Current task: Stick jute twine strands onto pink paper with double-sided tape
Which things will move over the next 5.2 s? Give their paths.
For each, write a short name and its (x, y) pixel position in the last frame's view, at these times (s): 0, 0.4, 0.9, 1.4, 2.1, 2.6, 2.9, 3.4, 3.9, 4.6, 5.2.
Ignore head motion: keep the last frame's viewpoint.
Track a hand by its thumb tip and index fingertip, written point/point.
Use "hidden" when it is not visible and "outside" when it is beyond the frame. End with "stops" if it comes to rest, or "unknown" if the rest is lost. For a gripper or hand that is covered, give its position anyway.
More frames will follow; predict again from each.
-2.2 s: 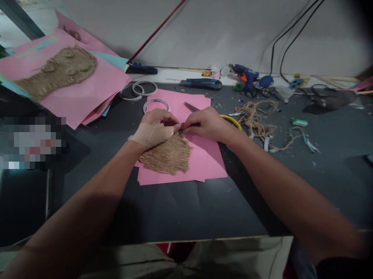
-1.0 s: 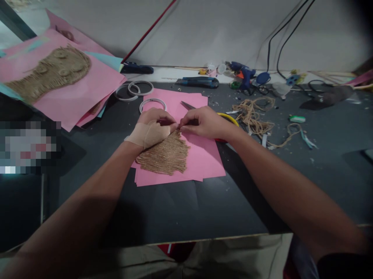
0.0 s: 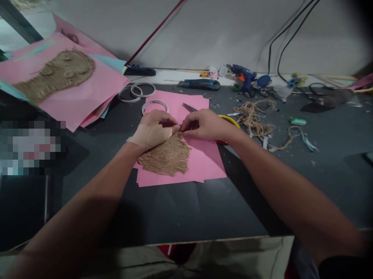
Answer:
short jute twine strand: (178, 133) (178, 132) (178, 132) (179, 131) (179, 131) (178, 136) (180, 141) stops
left hand: (178, 128)/(178, 128) (178, 128)/(177, 128) (178, 128)/(177, 127) (178, 128)/(177, 127) (178, 128)/(177, 127) (181, 129)/(180, 130) (182, 136)/(181, 134) (179, 137)/(182, 136) stops
right hand: (185, 135)/(181, 132) (188, 133)/(181, 132) (189, 134)/(182, 133) (186, 133)/(182, 131) (186, 132)/(181, 131) (191, 134)/(186, 137) (196, 140)/(188, 142) (201, 138)/(188, 141) (199, 138)/(187, 141) (197, 118)/(196, 121) (191, 107)/(190, 118)

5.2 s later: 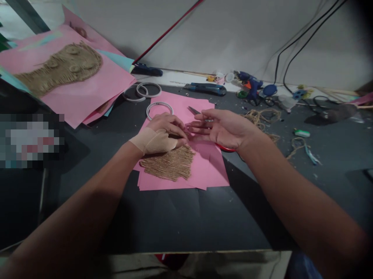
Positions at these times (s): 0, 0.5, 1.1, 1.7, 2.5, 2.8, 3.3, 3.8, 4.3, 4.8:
right hand: (198, 111)/(196, 122) (199, 114)/(202, 115) (197, 113)/(200, 115) (192, 111)/(193, 121) (189, 117)/(191, 126) (187, 116)/(191, 127) (188, 115)/(191, 126) (192, 111)/(193, 123) stops

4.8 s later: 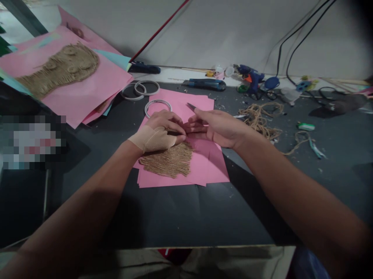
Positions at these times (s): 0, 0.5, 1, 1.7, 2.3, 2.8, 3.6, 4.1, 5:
right hand: (191, 108)/(192, 119) (192, 109)/(192, 119) (192, 113)/(192, 120) (188, 115)/(192, 120) (191, 116)/(191, 121) (189, 114)/(193, 119) (185, 137)/(187, 125) (187, 137)/(186, 121) (196, 135)/(192, 123)

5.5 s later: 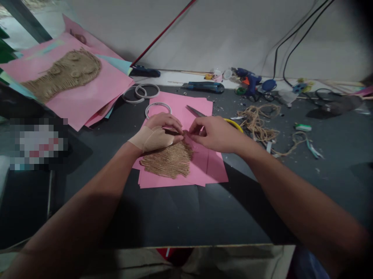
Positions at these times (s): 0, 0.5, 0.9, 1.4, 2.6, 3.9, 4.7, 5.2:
short jute twine strand: (183, 139) (182, 139) (182, 138) (182, 138) (180, 137) (181, 137) (178, 132) (175, 131)
left hand: (181, 138)/(182, 137) (181, 137)/(182, 136) (180, 136)/(182, 133) (180, 136)/(181, 134) (177, 132)/(180, 132) (178, 135)/(181, 137) (174, 121)/(174, 122) (169, 113)/(167, 115)
right hand: (191, 138)/(190, 135) (185, 134)/(187, 138) (187, 139)/(186, 137) (190, 138)/(185, 135) (186, 136)/(183, 138) (188, 132)/(185, 135) (184, 132)/(186, 133) (184, 135)/(185, 133)

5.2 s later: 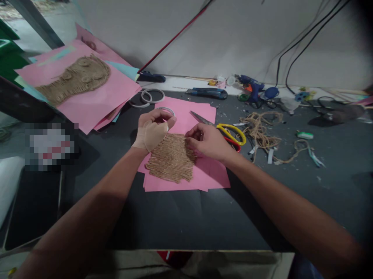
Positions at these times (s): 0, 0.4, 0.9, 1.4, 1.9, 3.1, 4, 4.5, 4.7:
left hand: (175, 119)/(172, 121) (168, 113)/(166, 115) (166, 112)/(165, 114) (165, 111)/(165, 113) (164, 112)/(165, 113) (163, 110)/(162, 113) (165, 112)/(164, 115) stops
right hand: (188, 140)/(189, 138) (186, 138)/(187, 138) (168, 165)/(169, 139) (165, 170)/(164, 139) (179, 151)/(178, 132) (195, 145)/(187, 140) (200, 153)/(200, 154) (262, 186)/(262, 193) (233, 195)/(232, 186)

